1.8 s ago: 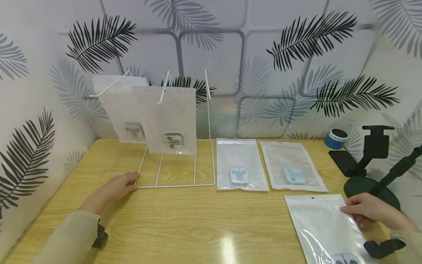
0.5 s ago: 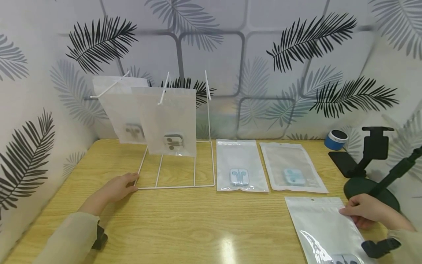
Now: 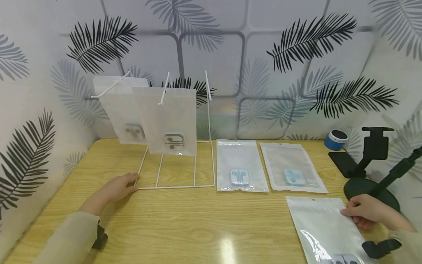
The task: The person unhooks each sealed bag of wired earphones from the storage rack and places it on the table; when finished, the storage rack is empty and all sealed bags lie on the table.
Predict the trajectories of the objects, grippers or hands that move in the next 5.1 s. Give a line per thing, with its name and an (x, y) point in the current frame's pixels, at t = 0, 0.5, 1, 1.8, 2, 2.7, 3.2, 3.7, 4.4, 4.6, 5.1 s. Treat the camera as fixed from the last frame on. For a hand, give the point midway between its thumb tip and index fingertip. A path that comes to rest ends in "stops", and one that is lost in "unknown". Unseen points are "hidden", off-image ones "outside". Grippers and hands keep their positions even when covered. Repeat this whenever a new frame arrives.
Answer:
sealed bag of dark earphones: (328, 232) (349, 229) stops
sealed bag of dark earphones: (168, 122) (168, 122) (168, 122) (168, 122) (168, 122) (168, 122) (168, 123) (169, 123) (167, 129) (167, 131) (167, 137)
right hand: (335, 207) (337, 188) (298, 140) (219, 115) (206, 114) (193, 106) (191, 110) (191, 111) (192, 113) (192, 115) (192, 120)

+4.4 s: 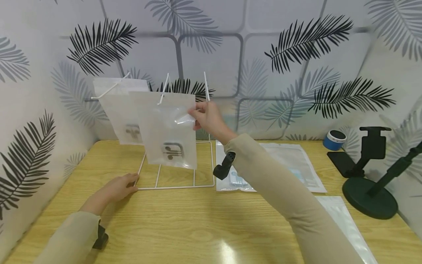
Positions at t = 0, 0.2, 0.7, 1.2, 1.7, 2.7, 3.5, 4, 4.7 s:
sealed bag of dark earphones: (167, 130) (167, 132) (166, 138) (165, 143) (164, 144) (177, 168) (213, 192) (236, 213) (252, 228)
right hand: (191, 114) (191, 116) (192, 120) (191, 124) (190, 125) (207, 147) (241, 169) (263, 185) (276, 200)

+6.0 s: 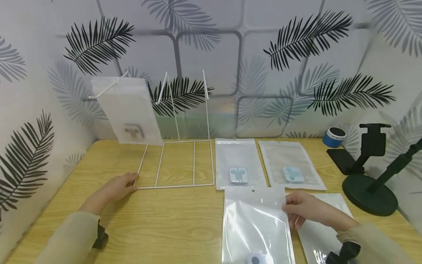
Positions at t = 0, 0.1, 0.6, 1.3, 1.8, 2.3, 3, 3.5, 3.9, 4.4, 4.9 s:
right hand: (277, 205) (277, 206) (273, 206) (272, 203) (265, 196) (244, 176) (213, 170) (204, 178) stops

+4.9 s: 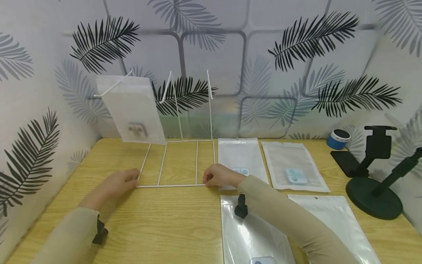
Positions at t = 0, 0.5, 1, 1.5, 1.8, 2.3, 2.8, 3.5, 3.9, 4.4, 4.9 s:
frosted bag of dark earphones: (133, 109) (133, 109) (133, 109) (134, 109) (132, 111) (130, 114) (126, 118) (122, 124) (121, 127) (115, 131) (109, 134)
left hand: (146, 171) (115, 114) (110, 96) (111, 97) (113, 102) (110, 100) (107, 101) (101, 106) (98, 110) (92, 113) (85, 114)

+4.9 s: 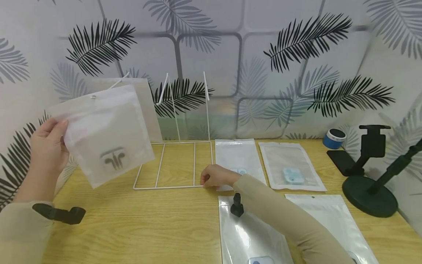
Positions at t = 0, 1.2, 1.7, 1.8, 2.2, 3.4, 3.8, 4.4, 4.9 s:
frosted bag of dark earphones: (105, 136) (116, 151) (151, 176) (158, 183) (168, 200) (174, 221) (175, 230) (179, 233) (183, 233)
left hand: (82, 117) (90, 131) (127, 147) (135, 154) (150, 167) (152, 186) (153, 201) (157, 205) (160, 207)
right hand: (205, 182) (205, 182) (206, 182) (206, 181) (214, 179) (205, 179) stops

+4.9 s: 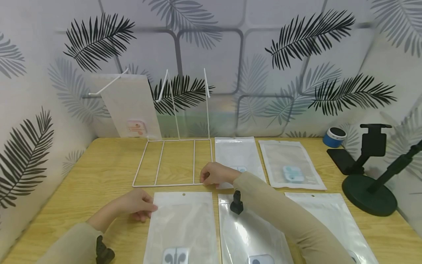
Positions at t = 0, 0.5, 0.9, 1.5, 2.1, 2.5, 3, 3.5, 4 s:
left hand: (159, 205) (157, 200) (142, 162) (113, 106) (103, 83) (105, 85) (107, 90) (108, 93) (106, 94)

